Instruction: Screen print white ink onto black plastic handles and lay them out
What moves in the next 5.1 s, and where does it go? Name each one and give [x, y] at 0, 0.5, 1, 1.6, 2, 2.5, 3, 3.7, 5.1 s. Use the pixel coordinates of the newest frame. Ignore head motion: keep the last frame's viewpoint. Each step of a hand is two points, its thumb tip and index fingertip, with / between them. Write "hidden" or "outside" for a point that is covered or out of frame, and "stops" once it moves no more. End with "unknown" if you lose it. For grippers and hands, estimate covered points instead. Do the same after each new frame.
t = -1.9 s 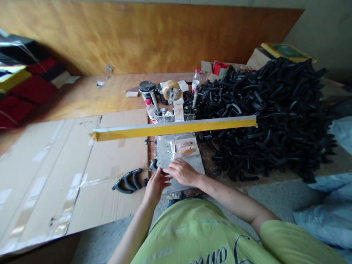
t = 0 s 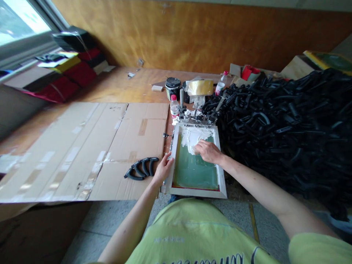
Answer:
yellow-edged screen printing frame: [196, 161] [197, 162] [211, 124] [211, 126] [211, 126] [211, 126] [203, 146] [196, 161] [195, 130]
small wooden squeegee: [196, 149] [196, 140] [203, 111] [203, 111] [203, 111] [203, 111] [203, 111] [197, 151] [199, 110]
black plastic handle: hidden hidden [199, 147] [129, 175] [124, 180] stops
black plastic handle: hidden hidden hidden hidden hidden [195, 147] hidden hidden [170, 162]
left hand: [174, 159]/[172, 154] [174, 158]/[172, 152] [161, 121]/[171, 120] [137, 175]/[147, 177] [129, 179]/[135, 186] [139, 163]/[139, 170] [160, 133]/[172, 135] [174, 159]/[172, 155] [168, 162]/[176, 163]
right hand: [200, 149]/[197, 151] [197, 143]/[194, 138] [212, 141]/[213, 138] [218, 152]/[219, 152] [225, 152]/[228, 153] [202, 149]/[198, 148] [226, 135]/[222, 135] [201, 152]/[198, 154] [181, 166]/[177, 164]

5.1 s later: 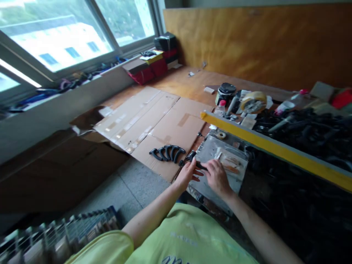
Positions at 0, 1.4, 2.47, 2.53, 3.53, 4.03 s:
bunch of black plastic handles: [168, 153] [153, 142] [172, 96] [173, 95] [177, 99] [177, 99]
black plastic handle: [194, 160] [180, 153] stops
left hand: [195, 158]/[200, 163] [150, 148]/[150, 152] [177, 103]/[174, 102] [178, 101]/[176, 101] unknown
right hand: [204, 168]/[201, 164] [161, 153]/[165, 149] [172, 110]/[175, 107] [173, 111]/[176, 108] [238, 197]/[234, 188] [276, 245]/[274, 241]

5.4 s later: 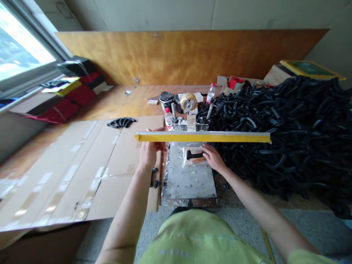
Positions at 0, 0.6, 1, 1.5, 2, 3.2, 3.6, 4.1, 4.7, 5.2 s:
yellow-edged screen printing frame: [198, 137] [193, 169] [193, 170] [193, 169] [202, 136] [201, 135] [196, 160] [193, 169] [193, 170] [201, 139]
small wooden squeegee: [191, 122] [192, 137] [190, 155] [188, 153] [187, 125] [187, 125] [187, 125] [186, 146] [187, 154] [191, 125]
black plastic handle: [194, 155] hidden hidden hidden [144, 176] stops
left hand: [151, 133]/[162, 135] [170, 168]/[168, 162] [170, 168]/[168, 163] [170, 168]/[168, 163] [153, 131]/[161, 130] [149, 150]/[154, 151] [155, 152]/[165, 152] [169, 170]/[167, 164] [169, 169]/[167, 164] [151, 134]/[162, 132]
right hand: [206, 153]/[202, 147] [192, 140]/[192, 138] [195, 157]/[192, 159] [192, 156]/[189, 155] [209, 141]/[209, 139] [196, 158]/[193, 156] [213, 146]/[210, 143] [193, 148]/[191, 150] [192, 156]/[189, 155] [213, 141]/[212, 142]

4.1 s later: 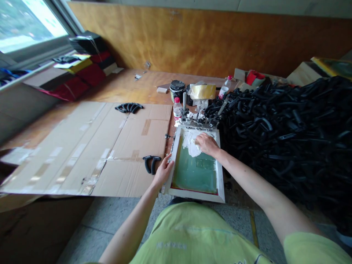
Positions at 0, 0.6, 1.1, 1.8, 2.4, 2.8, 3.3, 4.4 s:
yellow-edged screen printing frame: [196, 164] [196, 165] [210, 135] [200, 129] [208, 129] [199, 160] [196, 164] [212, 129]
small wooden squeegee: [196, 141] [197, 149] [204, 118] [204, 118] [204, 118] [204, 118] [197, 142] [205, 118]
black plastic handle: hidden hidden [200, 151] [137, 169] [139, 167] stops
black plastic handle: hidden hidden hidden [223, 160] [196, 150] hidden hidden [200, 151]
left hand: [173, 162]/[171, 156] [173, 161]/[171, 155] [161, 123]/[171, 122] [142, 165]/[146, 174] [159, 124]/[167, 126] [166, 147]/[173, 148] [173, 161]/[172, 156] [163, 123]/[171, 121]
right hand: [200, 143]/[197, 145] [198, 151]/[195, 149] [221, 139]/[220, 139] [227, 162]/[225, 158] [201, 154]/[197, 152] [221, 142]/[218, 137] [200, 145]/[198, 146] [215, 143]/[215, 138]

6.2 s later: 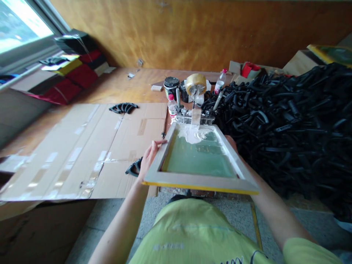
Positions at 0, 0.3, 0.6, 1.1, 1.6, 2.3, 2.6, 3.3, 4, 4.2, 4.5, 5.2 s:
yellow-edged screen printing frame: [198, 154] [194, 160] [194, 160] [194, 160] [208, 125] [212, 128] [212, 128] [198, 152] [194, 160] [194, 161] [194, 162] [205, 117]
small wooden squeegee: [196, 117] [195, 124] [191, 146] [190, 139] [193, 111] [193, 111] [193, 111] [193, 111] [191, 148] [193, 142] [192, 143] [196, 110]
black plastic handle: hidden hidden hidden hidden [197, 147] [128, 183] [129, 178] stops
black plastic handle: hidden hidden hidden hidden hidden [219, 152] [222, 147] hidden hidden hidden hidden [196, 146]
left hand: [157, 142]/[166, 141] [170, 159]/[167, 151] [171, 159]/[169, 153] [170, 158]/[168, 152] [157, 121]/[164, 120] [130, 180]/[139, 182] [133, 175]/[136, 181] [157, 137]/[168, 140] [171, 158]/[170, 153] [170, 158]/[170, 153] [171, 157]/[169, 152] [159, 129]/[166, 129]

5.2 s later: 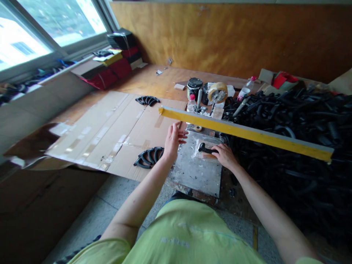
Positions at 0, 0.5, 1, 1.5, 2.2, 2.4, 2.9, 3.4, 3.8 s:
black plastic handle: [207, 150] [139, 174] [133, 170] hidden hidden hidden hidden hidden hidden
bunch of black plastic handles: [150, 157] [150, 157] [144, 158] [144, 158] [141, 151] [139, 144] [139, 109] stops
left hand: [177, 125]/[183, 126] [140, 171]/[149, 175] [137, 169]/[143, 177] [138, 167]/[146, 173] [151, 157]/[146, 153] [147, 152]/[143, 148] [146, 113]/[142, 111] [154, 139]/[151, 133] [166, 158]/[162, 159]
right hand: [213, 154]/[211, 151] [158, 170]/[156, 166] [146, 163]/[153, 157] [150, 159]/[156, 154] [149, 153]/[152, 152] [145, 147]/[149, 147] [151, 140]/[154, 140] [186, 150]/[183, 148] [250, 185]/[247, 178]

